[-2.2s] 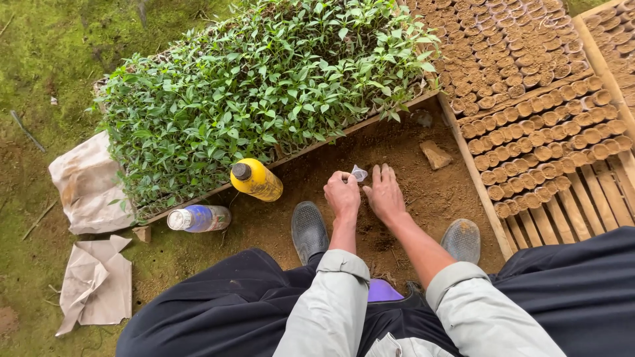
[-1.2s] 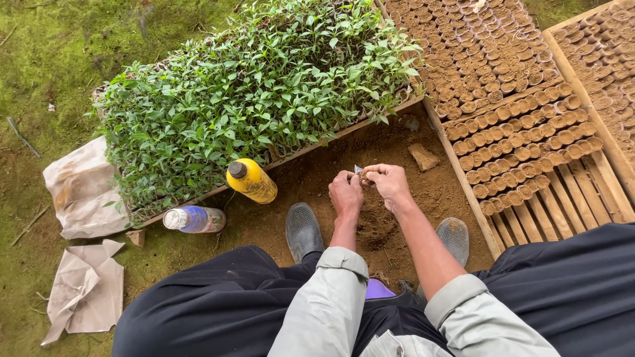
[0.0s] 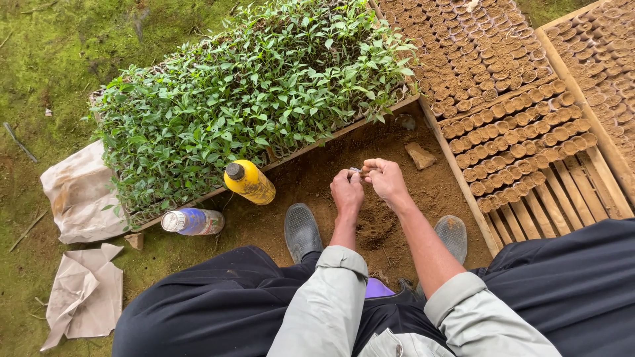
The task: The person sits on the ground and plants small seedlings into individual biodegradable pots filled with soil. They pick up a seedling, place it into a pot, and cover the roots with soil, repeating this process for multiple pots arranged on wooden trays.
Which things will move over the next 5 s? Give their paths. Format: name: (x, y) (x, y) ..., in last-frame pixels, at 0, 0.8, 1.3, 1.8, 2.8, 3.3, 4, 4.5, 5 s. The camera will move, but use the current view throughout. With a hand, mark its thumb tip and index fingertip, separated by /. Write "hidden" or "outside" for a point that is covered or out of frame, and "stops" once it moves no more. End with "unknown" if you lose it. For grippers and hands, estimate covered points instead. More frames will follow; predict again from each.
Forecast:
left hand: (356, 175)/(360, 177) (354, 173)/(357, 173) (355, 173)/(358, 168) (353, 168)/(355, 162) (341, 163)/(343, 155) stops
right hand: (372, 176)/(365, 161) (365, 175)/(365, 174) (365, 180)/(364, 178) (363, 181)/(359, 180) (354, 202)/(355, 187) (367, 187)/(367, 182) (361, 163)/(357, 157) (364, 164)/(357, 158) (366, 165)/(357, 153)

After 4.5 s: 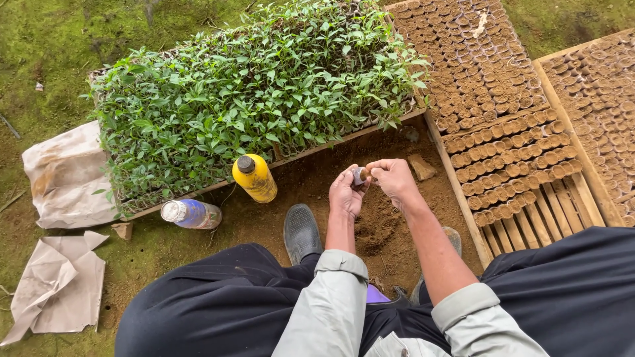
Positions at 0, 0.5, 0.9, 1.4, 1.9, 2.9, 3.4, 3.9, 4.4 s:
right hand: (375, 173)/(368, 166) (376, 174)/(368, 161) (361, 186)/(354, 184) (363, 176)/(359, 176) (375, 172)/(370, 165) (379, 174)/(378, 171) (375, 171)/(371, 164) (379, 173)/(370, 165) (369, 174)/(371, 165)

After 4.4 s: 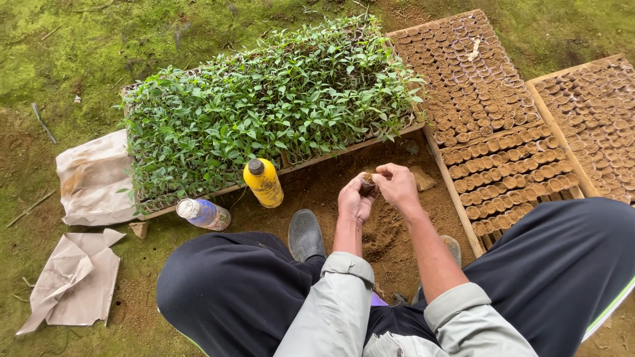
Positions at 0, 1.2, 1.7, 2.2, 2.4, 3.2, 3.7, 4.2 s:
small plastic seedling bag with soil: (367, 184) (366, 187) (362, 187) (356, 185) (357, 184) (356, 182) (351, 185) (350, 185)
left hand: (357, 177)/(362, 172) (357, 180)/(361, 176) (353, 181)/(355, 174) (344, 179)/(346, 172) (344, 177)/(347, 171) (344, 176)/(350, 169) (338, 180)/(344, 175) (338, 178)/(343, 173)
right hand: (374, 180)/(376, 172) (373, 171)/(370, 176) (347, 228)/(354, 216) (373, 183)/(372, 178) (369, 171)/(366, 167) (360, 172)/(366, 168) (365, 193)/(369, 192) (371, 210)/(362, 211)

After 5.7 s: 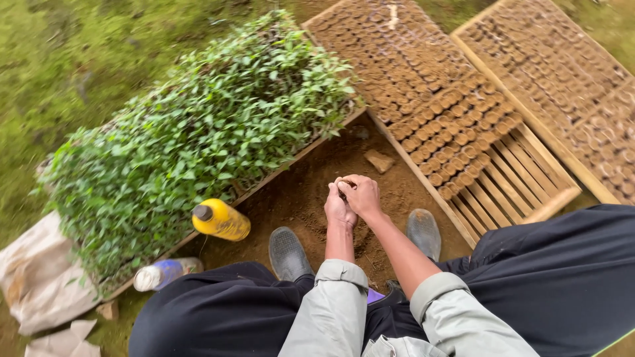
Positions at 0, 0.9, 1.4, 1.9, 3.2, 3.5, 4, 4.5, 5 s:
small plastic seedling bag with soil: (340, 185) (473, 167) (507, 149) (501, 149) hidden hidden hidden hidden hidden
small translucent plastic seedling bag: hidden hidden hidden hidden (368, 131) (368, 128) (360, 157) (354, 182) (343, 187)
small purplish plastic bag: hidden hidden hidden hidden hidden hidden hidden (362, 174) (387, 132)
left hand: (329, 184)/(337, 178) (460, 179)/(447, 174) (474, 182)/(461, 175) (468, 183)/(456, 181) (346, 186)/(349, 186) (339, 186)/(341, 184) (358, 169)/(344, 172) (351, 179)/(356, 189) (340, 191)/(344, 196)
right hand: (342, 183)/(348, 178) (474, 163)/(475, 159) (507, 148)/(508, 144) (500, 149)/(498, 146) (366, 135)/(372, 133) (369, 131)/(370, 131) (367, 159)/(366, 160) (370, 169)/(368, 174) (359, 175)/(360, 176)

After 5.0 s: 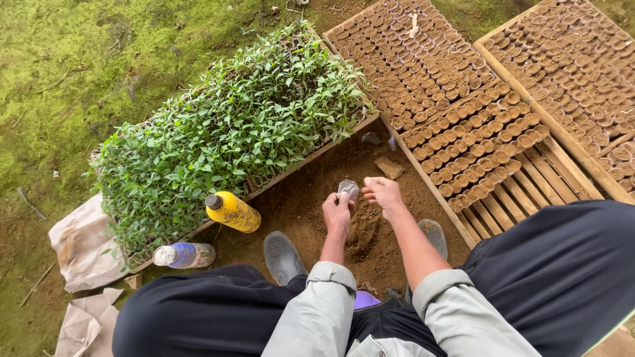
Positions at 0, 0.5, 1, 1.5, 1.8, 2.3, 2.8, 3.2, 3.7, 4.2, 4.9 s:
small translucent plastic seedling bag: (348, 189) (350, 191) (342, 190) (333, 190) (333, 190) (334, 188) (331, 186) (337, 190) (341, 198) stops
left hand: (345, 192)/(348, 197) (354, 197)/(352, 197) (341, 194)/(342, 195) (335, 193)/(335, 195) (336, 195)/(337, 199) (331, 193)/(333, 197) (327, 192)/(329, 196) (332, 195)/(335, 195) (337, 200)/(340, 199) stops
right hand: (365, 178)/(367, 180) (357, 180)/(362, 176) (357, 183)/(359, 179) (340, 196)/(339, 186) (339, 191)/(339, 190) (348, 194)/(352, 197) (347, 222)/(344, 221) (345, 195)/(345, 194) (345, 198)/(345, 194) (345, 197)/(345, 193) (343, 194)/(337, 189)

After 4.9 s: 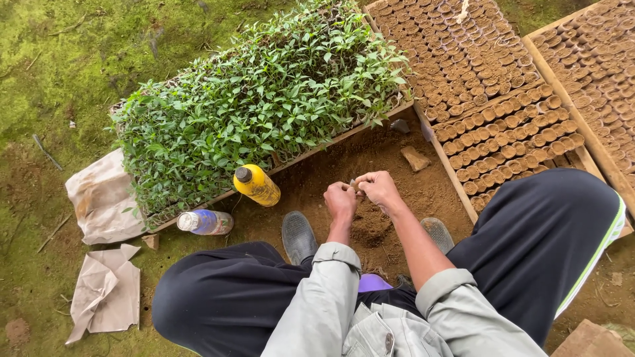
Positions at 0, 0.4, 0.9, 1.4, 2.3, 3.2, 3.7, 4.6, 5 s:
left hand: (351, 192)/(354, 191) (351, 192)/(355, 190) (350, 188)/(353, 188) (350, 185)/(352, 184) (346, 179)/(344, 174) (348, 181)/(341, 178) (343, 179)/(341, 176) (342, 179)/(339, 178) (345, 179)/(345, 175)

